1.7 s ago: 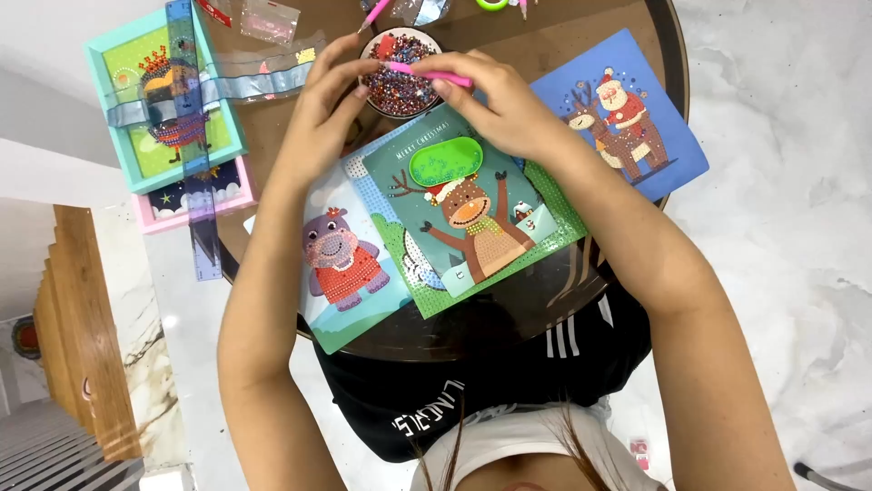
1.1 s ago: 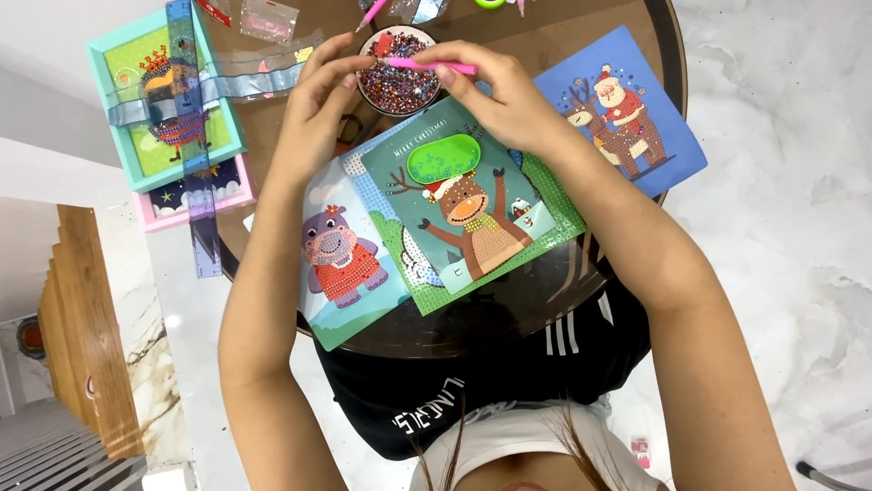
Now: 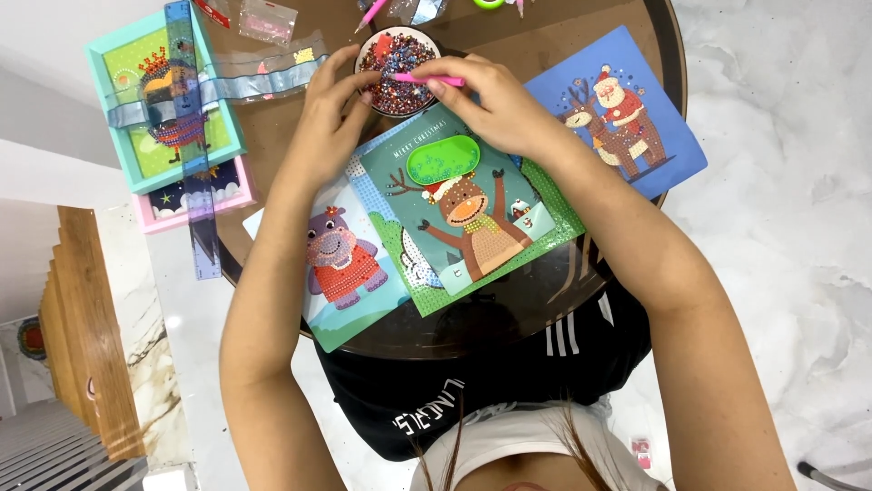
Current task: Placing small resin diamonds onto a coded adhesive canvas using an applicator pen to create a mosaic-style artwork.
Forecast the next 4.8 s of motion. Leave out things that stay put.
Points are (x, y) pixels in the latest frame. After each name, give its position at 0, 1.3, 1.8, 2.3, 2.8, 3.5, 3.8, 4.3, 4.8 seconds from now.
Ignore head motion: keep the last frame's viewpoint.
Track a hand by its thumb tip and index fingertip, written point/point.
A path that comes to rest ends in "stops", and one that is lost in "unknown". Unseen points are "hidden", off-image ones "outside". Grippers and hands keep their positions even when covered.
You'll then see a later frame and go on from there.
left hand: (368, 98)/(378, 80) (360, 91)/(375, 74) (349, 83)/(370, 73) (345, 86)/(367, 72) stops

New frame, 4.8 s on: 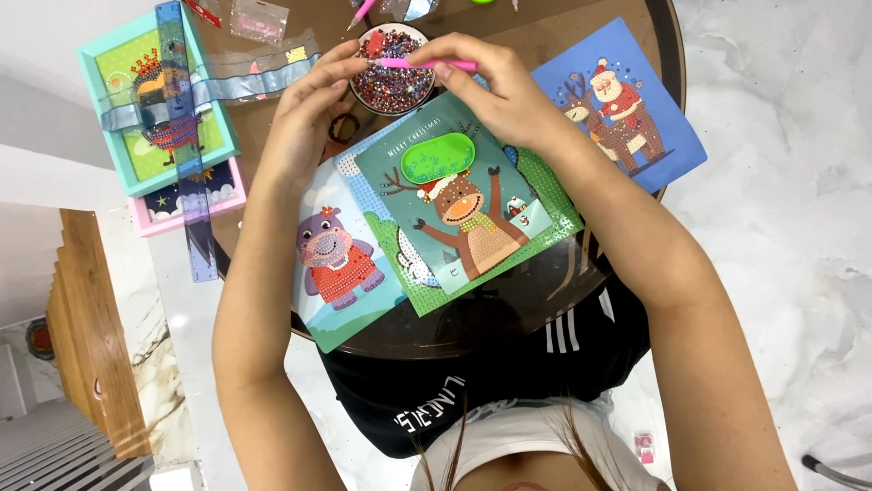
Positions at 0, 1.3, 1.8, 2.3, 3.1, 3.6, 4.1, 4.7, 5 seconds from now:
pink applicator pen: (424, 64) (431, 58) (450, 42) (471, 25) (517, 124) (508, 134) (506, 139) (539, 98) (603, 15)
left hand: (341, 88)/(368, 73) (344, 86)/(366, 71) (357, 81)/(351, 81) (317, 67)/(320, 66) (335, 104)/(335, 97) (335, 109)/(337, 102) (340, 112)/(340, 104) (337, 113)/(338, 105) (350, 124)/(342, 130)
right hand: (435, 71)/(413, 60) (439, 63)/(420, 53) (513, 11)/(483, 31) outside/(507, 25) (486, 81)/(515, 123) (477, 98)/(515, 137) (477, 103)/(508, 136) (524, 54)/(552, 108) outside/(577, 2)

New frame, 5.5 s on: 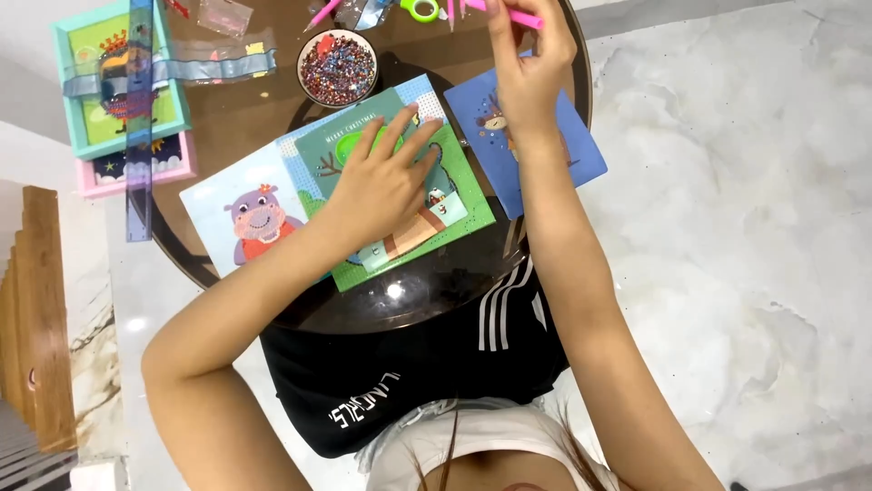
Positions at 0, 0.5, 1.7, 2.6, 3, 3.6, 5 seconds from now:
pink applicator pen: (501, 12) (519, 22) hidden hidden hidden hidden (501, 33)
left hand: (419, 185)/(430, 146) (418, 181)/(428, 146) outside outside outside outside (405, 313)/(391, 320)
right hand: (489, 5)/outside (484, 11)/(493, 9) (490, 25)/(495, 44) (482, 20)/(488, 35) (474, 19)/(480, 29) (473, 21)/(480, 31) (495, 29)/(471, 17)

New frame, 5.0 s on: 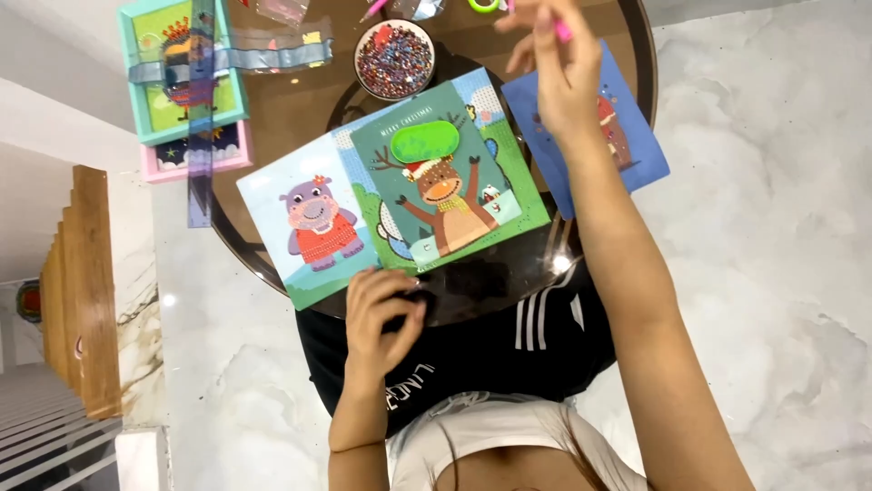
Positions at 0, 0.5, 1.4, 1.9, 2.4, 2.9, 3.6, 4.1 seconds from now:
pink applicator pen: (548, 20) (437, 98) (441, 119) (442, 136) (435, 152) (455, 138) (450, 172) (450, 175)
green oval bead tray: (425, 142) (423, 127) (422, 147) (427, 168) (431, 187) stops
left hand: (426, 302)/(412, 309) (413, 273)/(413, 274) (419, 271)/(416, 264) (419, 270)/(416, 263) (420, 269)/(419, 261) (428, 266)/(419, 236) (433, 274)/(418, 233) (434, 275)/(417, 234)
right hand: (542, 16)/(517, 3) (438, 173)/(458, 143) (442, 177)/(455, 155) (449, 197)/(458, 171) (453, 207)/(457, 182) (453, 151)/(439, 142) (435, 186)/(446, 180) (435, 191)/(444, 181)

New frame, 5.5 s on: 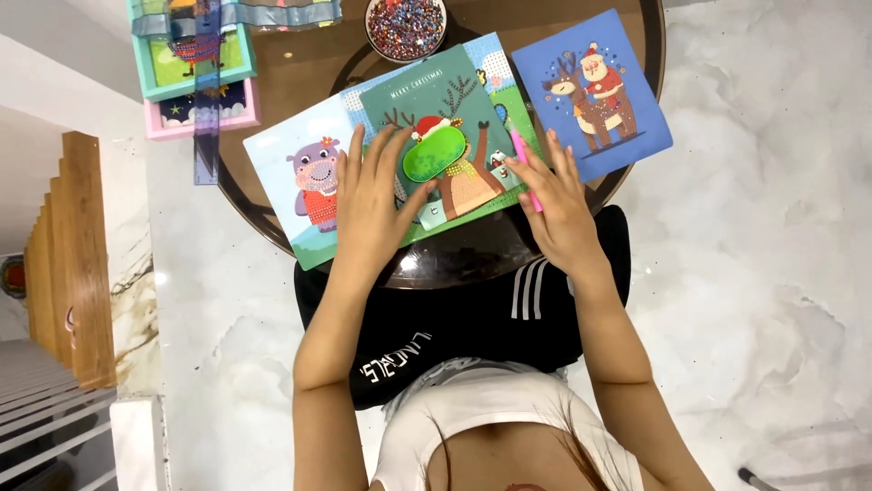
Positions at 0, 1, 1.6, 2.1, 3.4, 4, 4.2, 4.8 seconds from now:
pink applicator pen: (525, 168) (524, 165) (523, 163) (522, 161) outside outside outside (441, 16)
green oval bead tray: (433, 154) (429, 165) (423, 151) (403, 129) (414, 49) stops
left hand: (436, 185)/(410, 129) (430, 193)/(410, 153) (423, 180)/(403, 140) (402, 159)/(381, 114) (401, 76)/(394, 30) (396, 81)/(372, 59) stops
right hand: (518, 195)/(506, 160) (519, 193)/(507, 158) (516, 190)/(504, 156) (514, 187)/(503, 152) outside outside (438, 8)/outside (419, 73)/(437, 39)

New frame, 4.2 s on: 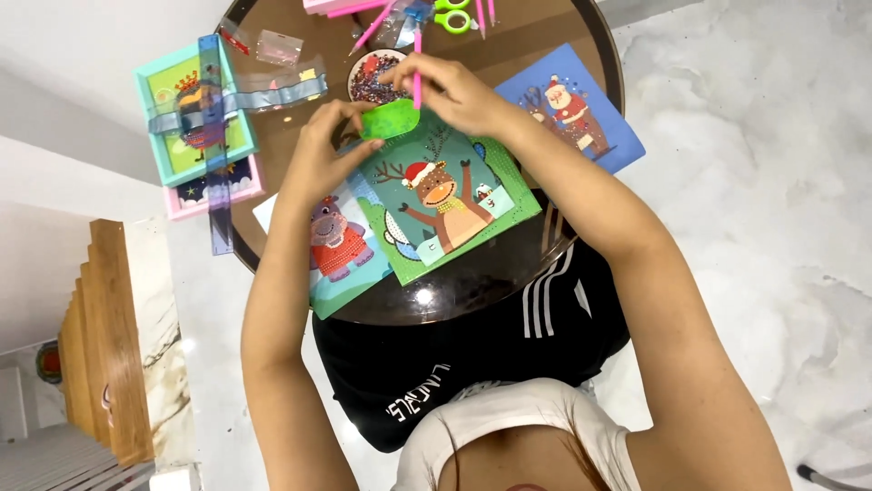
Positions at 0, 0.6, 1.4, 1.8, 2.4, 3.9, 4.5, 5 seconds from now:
pink applicator pen: (417, 68) (415, 87) (420, 80) (423, 86) (425, 83) (419, 96) (667, 37) (674, 133)
green oval bead tray: (390, 120) (392, 118) (397, 115) (399, 124) (403, 121) (401, 135) (391, 130) (376, 124)
left hand: (381, 143)/(357, 132) (386, 142)/(363, 133) (367, 122)/(359, 99) (366, 124)/(359, 101) (363, 125)/(356, 101) (396, 173)/(385, 124) (389, 163)/(380, 119) (375, 154)/(365, 113)
right hand: (411, 82)/(386, 77) (402, 136)/(414, 107) (407, 136)/(430, 102) (413, 140)/(433, 107) (415, 136)/(434, 108) (412, 150)/(404, 119) (608, 22)/outside (635, 129)/(664, 137)

